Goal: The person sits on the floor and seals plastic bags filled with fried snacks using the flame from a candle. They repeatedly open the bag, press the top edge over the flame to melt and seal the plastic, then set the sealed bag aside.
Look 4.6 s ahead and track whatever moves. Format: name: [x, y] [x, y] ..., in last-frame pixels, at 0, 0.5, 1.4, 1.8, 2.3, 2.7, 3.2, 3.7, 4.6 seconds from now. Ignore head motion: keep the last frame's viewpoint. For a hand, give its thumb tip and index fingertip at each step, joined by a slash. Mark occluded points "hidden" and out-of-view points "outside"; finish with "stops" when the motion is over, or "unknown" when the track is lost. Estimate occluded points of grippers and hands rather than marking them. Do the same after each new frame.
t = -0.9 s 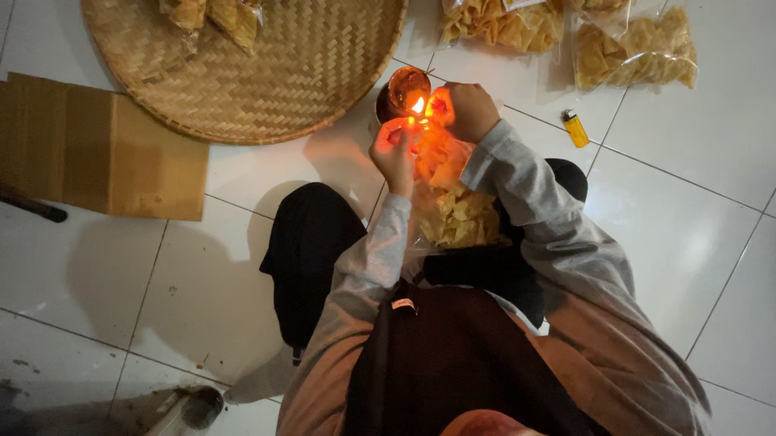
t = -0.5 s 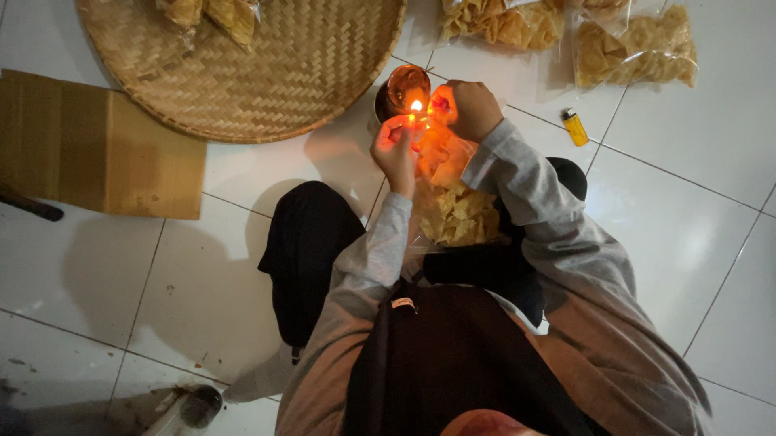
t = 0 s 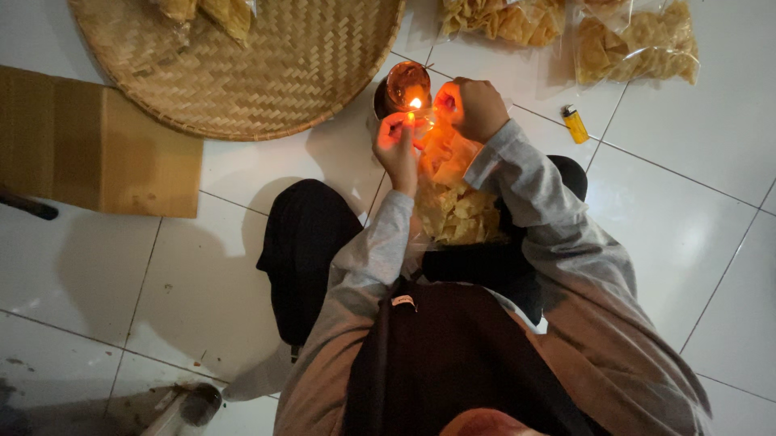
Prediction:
clear plastic bag of fried chips: [455, 190] [456, 192] [459, 195] [459, 195] [459, 200] [458, 208] [460, 204] [461, 206] [445, 206]
left hand: [408, 120]/[407, 119] [410, 122]/[408, 119] [413, 122]/[414, 121] [416, 122]/[416, 121] [419, 126]/[418, 125] [429, 136]/[424, 130] [430, 134]/[426, 131] [439, 149]/[438, 148] [423, 152]/[417, 154]
right hand: [444, 110]/[442, 104] [453, 112]/[450, 107] [458, 116]/[461, 114] [461, 116]/[465, 115] [465, 121]/[468, 115] [427, 132]/[431, 126] [458, 136]/[462, 130] [485, 151]/[484, 137] [465, 143]/[470, 133]

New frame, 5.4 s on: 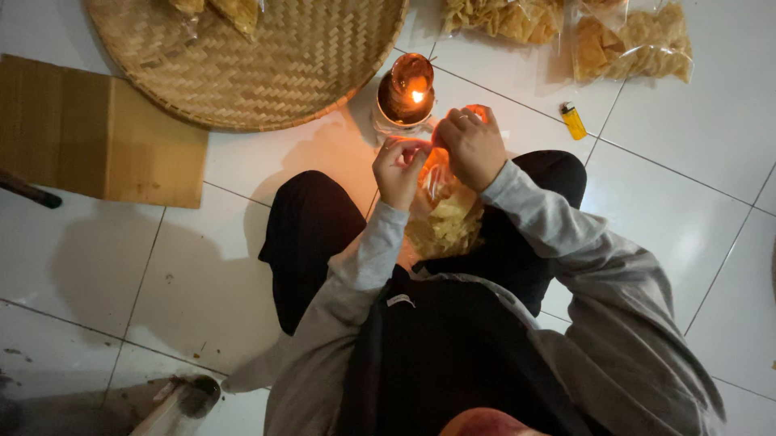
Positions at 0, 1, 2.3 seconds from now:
clear plastic bag of fried chips: [444, 203] [435, 186] [427, 191]
left hand: [429, 146]/[422, 146] [409, 122]/[407, 122] [403, 125]/[400, 120]
right hand: [435, 141]/[440, 141] [430, 121]/[433, 112] [421, 131]/[428, 116]

